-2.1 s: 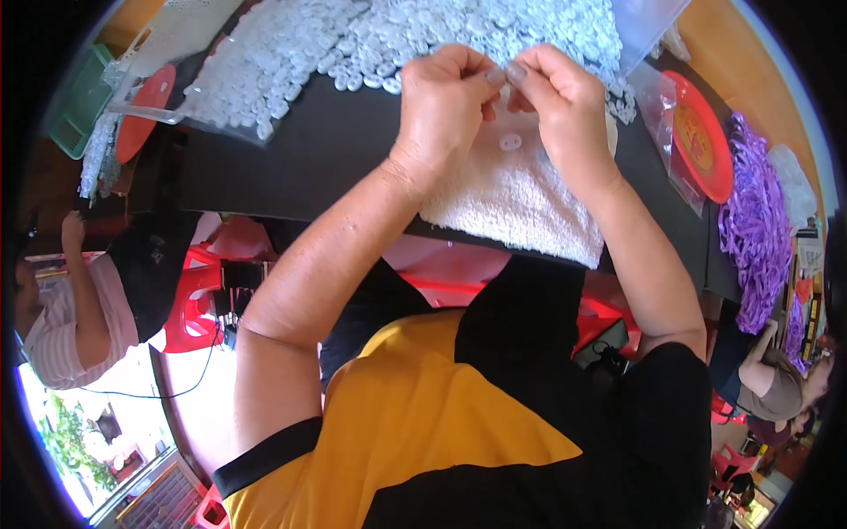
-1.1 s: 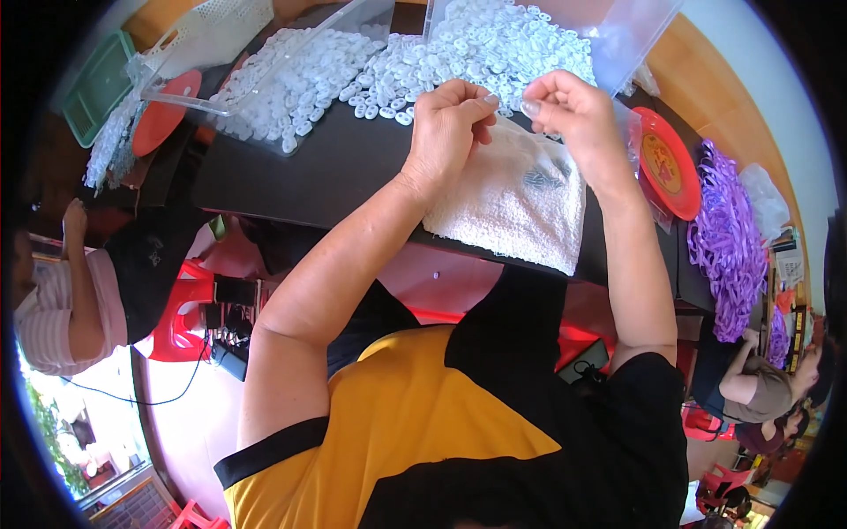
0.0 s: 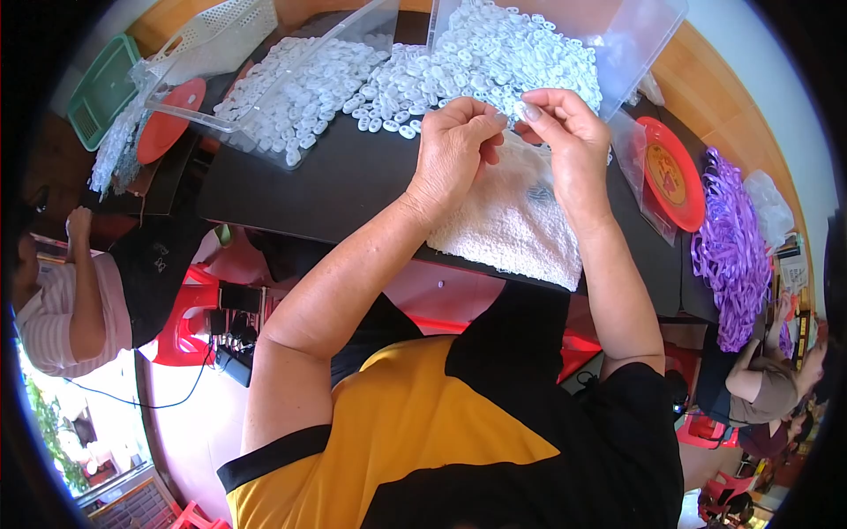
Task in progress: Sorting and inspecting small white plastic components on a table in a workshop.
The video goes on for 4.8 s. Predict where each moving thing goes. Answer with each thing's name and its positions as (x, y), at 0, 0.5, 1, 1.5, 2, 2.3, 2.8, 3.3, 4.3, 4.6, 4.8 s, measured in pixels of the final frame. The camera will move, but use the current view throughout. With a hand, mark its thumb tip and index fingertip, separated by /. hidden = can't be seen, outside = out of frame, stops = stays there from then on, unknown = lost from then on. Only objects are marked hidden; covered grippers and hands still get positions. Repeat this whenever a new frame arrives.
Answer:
small white oval plastic piece: (521, 110) (521, 110) (512, 111) (514, 122) (523, 121) (525, 125) (519, 138) (517, 146) outside hidden hidden
left hand: (503, 118)/(502, 126) (503, 119)/(501, 124) (504, 118)/(502, 124) (508, 125)/(504, 132) (525, 133)/(514, 118) (526, 143)/(520, 120) (529, 156)/(519, 131) (534, 162)/(517, 149) outside (470, 103)/(473, 93) (530, 183)/(534, 176)
right hand: (528, 106)/(526, 99) (531, 106)/(529, 99) (525, 109)/(520, 106) (525, 118)/(516, 123) (540, 112)/(531, 123) (539, 120)/(533, 141) (532, 126)/(528, 149) (528, 134)/(524, 156) (572, 87)/(556, 105) (596, 87)/(575, 99) (594, 85)/(575, 96)

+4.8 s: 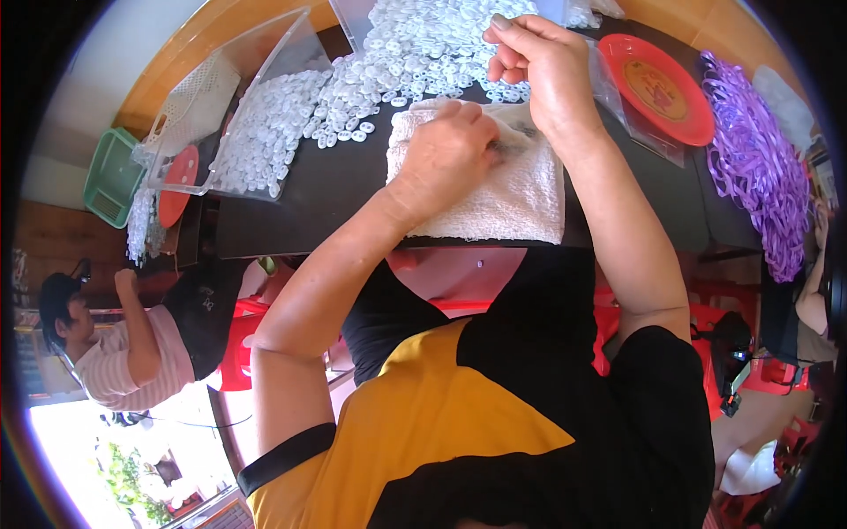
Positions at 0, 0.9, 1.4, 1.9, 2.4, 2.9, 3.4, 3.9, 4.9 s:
left hand: (486, 144)/(487, 136) (430, 122)/(438, 136) (411, 101)/(409, 105) (460, 99)/(455, 91) (456, 101)/(454, 95) (451, 98)/(448, 95) (439, 111)/(440, 113) (429, 93)/(437, 102) (428, 107)/(429, 108)
right hand: (495, 21)/(487, 41) (444, 126)/(433, 119) (470, 87)/(463, 84) (481, 63)/(477, 62) (481, 63)/(481, 63) (479, 68)/(479, 68) (461, 84)/(459, 84) (449, 96)/(446, 93) (449, 100)/(449, 97)

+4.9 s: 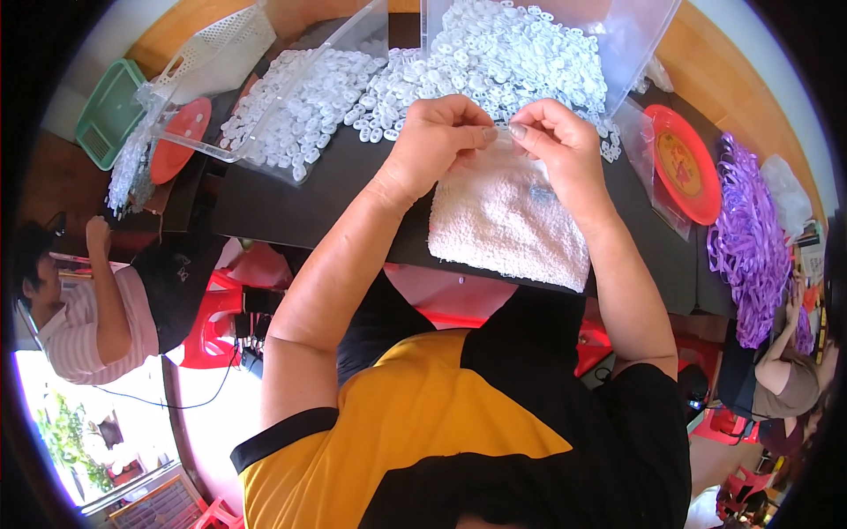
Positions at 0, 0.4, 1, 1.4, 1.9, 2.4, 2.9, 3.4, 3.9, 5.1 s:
small white oval plastic piece: hidden hidden hidden hidden (409, 139) (409, 139) (409, 139) (406, 140) (404, 173) (404, 173)
left hand: (491, 133)/(491, 134) (509, 138)/(505, 143) (502, 129)/(500, 137) (496, 124)/(495, 132) (499, 127)/(498, 132) (499, 134)/(498, 139) (511, 155)/(508, 149) (527, 190)/(536, 172) (529, 191)/(533, 178) (499, 137)/(497, 138)
right hand: (515, 133)/(515, 131) (515, 128)/(519, 125) (516, 128)/(517, 125) (516, 131)/(514, 127) (519, 128)/(521, 125) (520, 136)/(515, 130) (523, 114)/(520, 110) (433, 132)/(438, 121) (439, 140)/(443, 125) (522, 150)/(524, 144)

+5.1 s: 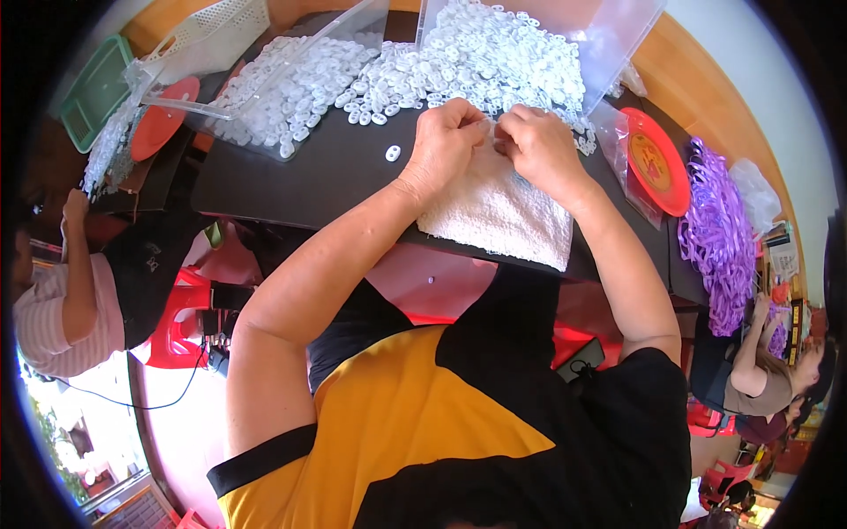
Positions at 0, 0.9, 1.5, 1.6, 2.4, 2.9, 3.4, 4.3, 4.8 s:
small white oval plastic piece: hidden (498, 110) (496, 110) (493, 110) (503, 129) (500, 135) (494, 132) (492, 116) (497, 116)
left hand: (484, 125)/(481, 127) (484, 114)/(482, 119) (494, 118)/(487, 121) (494, 120)/(486, 122) (511, 152)/(503, 120) (513, 153)/(502, 129) (509, 144)/(500, 127) (488, 115)/(484, 121) (484, 119)/(482, 126)
right hand: (504, 140)/(506, 135) (506, 107)/(503, 105) (507, 108)/(501, 109) (507, 109)/(499, 112) (511, 121)/(508, 137) (510, 126)/(505, 146) (507, 123)/(499, 142) (501, 112)/(500, 120) (505, 111)/(502, 118)

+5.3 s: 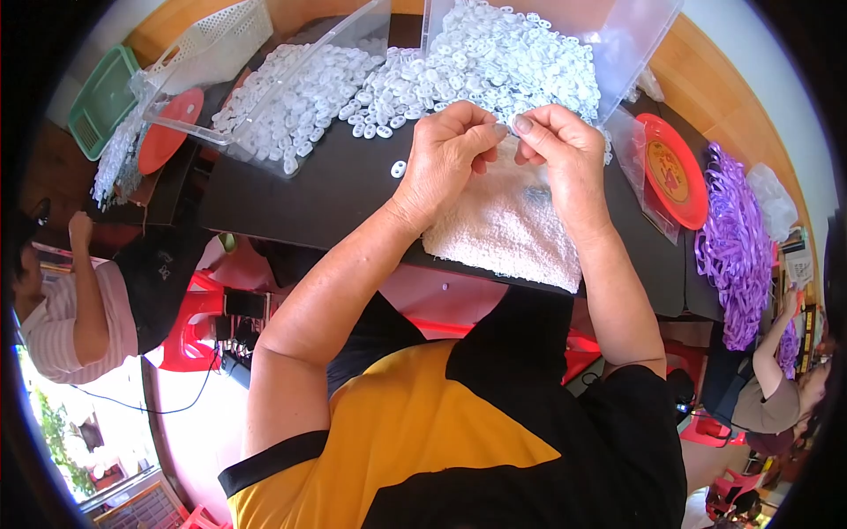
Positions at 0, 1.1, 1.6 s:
right hand: (519, 119)/(518, 128) (515, 119)/(511, 133) (503, 127)/(501, 139)

